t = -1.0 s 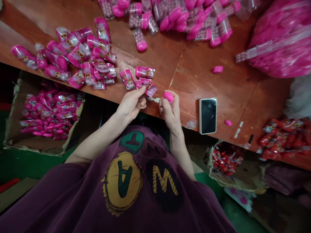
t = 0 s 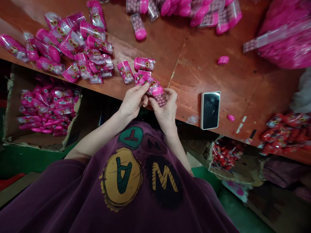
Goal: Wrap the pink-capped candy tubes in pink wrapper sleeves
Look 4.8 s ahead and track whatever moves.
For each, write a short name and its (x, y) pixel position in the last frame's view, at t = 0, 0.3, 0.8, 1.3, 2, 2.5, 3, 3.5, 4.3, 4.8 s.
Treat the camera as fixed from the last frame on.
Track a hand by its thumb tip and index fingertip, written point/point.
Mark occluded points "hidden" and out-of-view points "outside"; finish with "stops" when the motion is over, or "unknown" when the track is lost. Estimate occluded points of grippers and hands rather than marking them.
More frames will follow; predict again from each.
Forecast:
pink-capped candy tube: (159, 97) (157, 99) (157, 98) (154, 91) (149, 94) hidden hidden hidden hidden hidden
pink printed wrapper sleeve: (153, 87) (149, 87) (152, 85) (153, 86) (148, 93) hidden hidden hidden hidden hidden
left hand: (153, 80)/(146, 93) (159, 87)/(148, 98) (159, 86)/(152, 98) (161, 92)/(155, 103) (157, 103)/(149, 110) (48, 99)/(59, 103) (138, 88)/(140, 87) (141, 88)/(143, 87) (148, 83)/(139, 94) (149, 77)/(143, 90)
right hand: (148, 99)/(162, 90) (147, 100)/(160, 92) (156, 98)/(157, 87) (157, 96)/(158, 84) (153, 99)/(146, 94) (145, 91)/(141, 85) (144, 90)/(142, 81) (146, 91)/(144, 90) (152, 82)/(157, 73) (151, 82)/(156, 74)

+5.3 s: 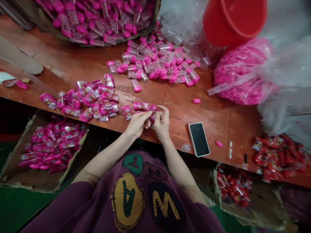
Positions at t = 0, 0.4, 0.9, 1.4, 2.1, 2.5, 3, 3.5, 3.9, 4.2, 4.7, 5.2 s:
pink-capped candy tube: (136, 85) (135, 85) (155, 106) (162, 132) (159, 134) (160, 130) (155, 128) (153, 129) stops
pink printed wrapper sleeve: (152, 110) (127, 103) (133, 107) (151, 118) (160, 122) (157, 121) (152, 117) (149, 118) stops
left hand: (155, 110)/(150, 118) (128, 102)/(126, 109) (132, 106)/(131, 112) (150, 114)/(147, 123) (159, 120)/(156, 127) (162, 124)/(158, 133) (158, 121)/(154, 129) (157, 120)/(153, 129) (156, 124)/(153, 132) (155, 122)/(151, 130) (156, 125)/(153, 133) (155, 121)/(151, 130)
right hand: (154, 111)/(154, 106) (138, 85)/(132, 83) (148, 107)/(148, 103) (166, 125)/(160, 128) (162, 133)/(165, 129) (160, 130)/(165, 126) (156, 135)/(160, 126) (154, 134)/(158, 128) (156, 133)/(158, 130) (152, 134)/(157, 129) (156, 133)/(158, 130) (154, 134)/(157, 131)

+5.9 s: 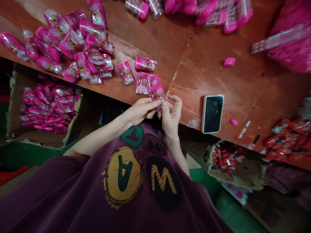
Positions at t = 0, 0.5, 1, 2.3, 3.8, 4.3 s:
pink-capped candy tube: (158, 97) (152, 98) (4, 112) hidden hidden hidden
pink printed wrapper sleeve: (157, 93) (151, 96) (4, 112) hidden hidden hidden
pink-capped candy tube: (137, 7) (137, 7) (137, 7) (134, 13) (164, 98) (164, 99)
pink printed wrapper sleeve: hidden (152, 84) (152, 85) (131, 52) (158, 80) (162, 79)
left hand: (165, 98)/(160, 107) (159, 97)/(153, 107) (43, 107)/(46, 105) (139, 50)/(133, 70) (164, 80)/(157, 95) (170, 87)/(162, 96)
right hand: (164, 100)/(167, 98) (156, 103)/(157, 100) (157, 83)/(160, 83) (138, 10)/(128, 1) (167, 100)/(163, 100) (164, 101)/(166, 94)

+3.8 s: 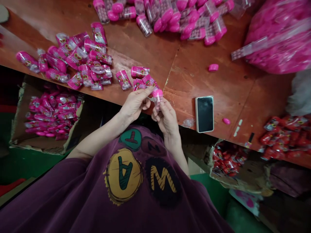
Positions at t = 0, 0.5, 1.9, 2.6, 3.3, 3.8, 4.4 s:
pink-capped candy tube: (157, 99) (158, 100) (156, 98) (155, 95) (148, 82) (141, 77) (141, 83)
pink printed wrapper sleeve: (150, 83) (153, 83) (155, 88) (154, 92) (147, 80) (141, 75) (141, 82)
left hand: (156, 83)/(151, 96) (162, 90)/(155, 97) (161, 92)/(157, 101) (160, 97)/(155, 108) (155, 84)/(151, 100) (148, 74)/(145, 85) (144, 74)/(143, 91)
right hand: (159, 100)/(157, 101) (157, 102)/(159, 96) (154, 102)/(159, 93) (157, 100)/(159, 93) (153, 93)/(154, 86) (150, 88)/(151, 83) (147, 92)/(149, 81)

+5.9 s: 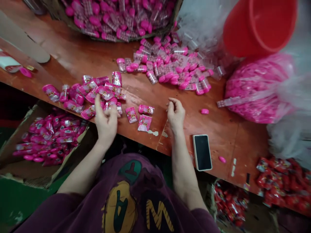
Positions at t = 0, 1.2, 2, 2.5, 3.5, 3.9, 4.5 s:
pink-capped candy tube: (152, 77) (168, 110) (170, 124) (171, 123) (173, 125) (168, 135) (162, 140)
pink printed wrapper sleeve: (145, 123) (145, 121) (154, 126) (147, 124) (150, 123) (151, 121) (154, 126)
right hand: (170, 103)/(167, 99) (165, 115)/(162, 107) (159, 129)/(163, 119) (154, 123)/(154, 120) (172, 123)/(172, 119) (174, 132)/(165, 133) (167, 139)/(164, 131)

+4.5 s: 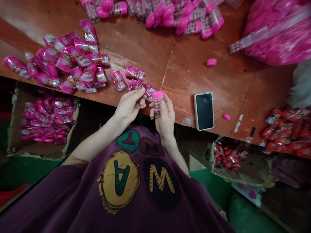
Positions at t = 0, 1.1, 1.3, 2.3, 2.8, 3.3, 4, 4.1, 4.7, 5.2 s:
pink-capped candy tube: (157, 102) (149, 93) (149, 94) (141, 69) (118, 56) stops
pink printed wrapper sleeve: (148, 90) (147, 87) (149, 91) (140, 68) (118, 56) stops
pink-capped candy tube: hidden hidden hidden hidden (109, 2) (118, 22) (162, 50) (171, 66) (162, 88) (158, 93)
pink printed wrapper sleeve: (135, 86) (135, 86) (135, 86) (135, 86) (135, 83) (138, 86) (139, 86) (138, 86) (148, 86) (143, 88)
left hand: (148, 86)/(145, 94) (156, 90)/(148, 102) (156, 91)/(150, 104) (128, 79)/(135, 83) (139, 94)/(142, 90) (140, 97)/(144, 93) (134, 97)/(141, 90) (134, 97)/(140, 92) (146, 96)/(147, 93) (146, 93)/(143, 98)
right hand: (162, 99)/(160, 92) (153, 102)/(157, 92) (152, 101)/(155, 91) (136, 70)/(140, 64) (108, 12)/(102, 8) (117, 35)/(113, 26) (156, 49)/(156, 37) (168, 62)/(168, 55) (150, 87)/(159, 78) (148, 89)/(154, 82)

